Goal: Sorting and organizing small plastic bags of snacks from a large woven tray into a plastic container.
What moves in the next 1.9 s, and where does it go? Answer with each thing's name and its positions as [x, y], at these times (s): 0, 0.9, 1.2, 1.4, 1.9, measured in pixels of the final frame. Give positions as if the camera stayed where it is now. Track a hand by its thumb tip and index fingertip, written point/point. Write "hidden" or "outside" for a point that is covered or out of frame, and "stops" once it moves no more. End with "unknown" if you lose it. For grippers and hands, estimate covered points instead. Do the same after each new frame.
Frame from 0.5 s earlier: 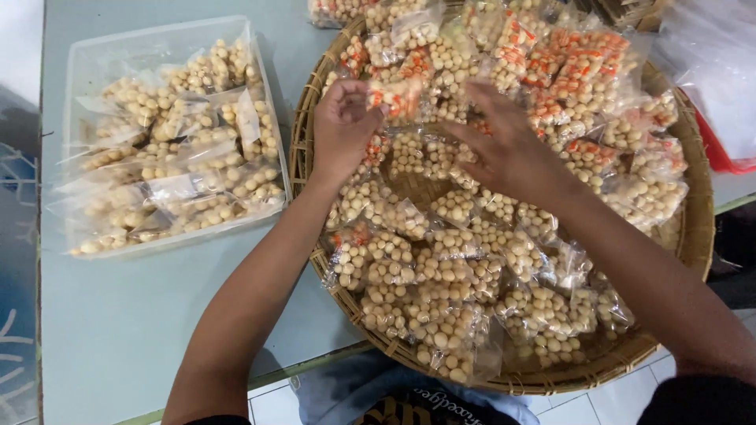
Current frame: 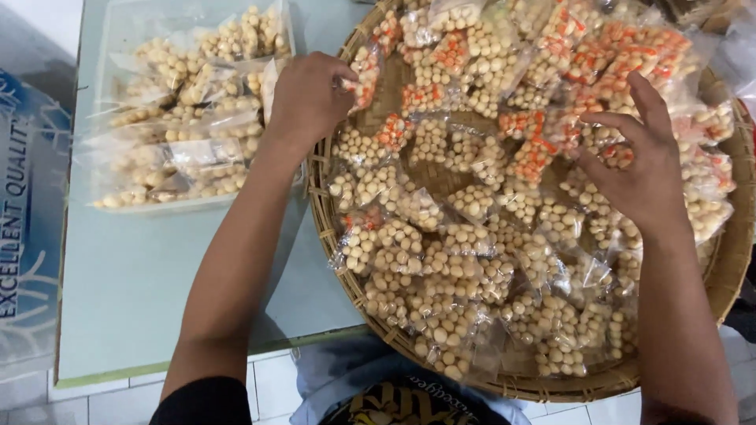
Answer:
small bag of cream snack balls with orange patch: [376, 139] [389, 144] [392, 141] [403, 135] [485, 109]
left hand: [350, 90]/[359, 83] [351, 166]/[357, 154] [352, 159]/[350, 151] [379, 141]/[380, 119] [433, 99]/[438, 94]
right hand: [576, 148]/[583, 119] [559, 163]/[562, 137] [559, 161]/[560, 136] [559, 161]/[561, 138] [508, 206]/[508, 165]

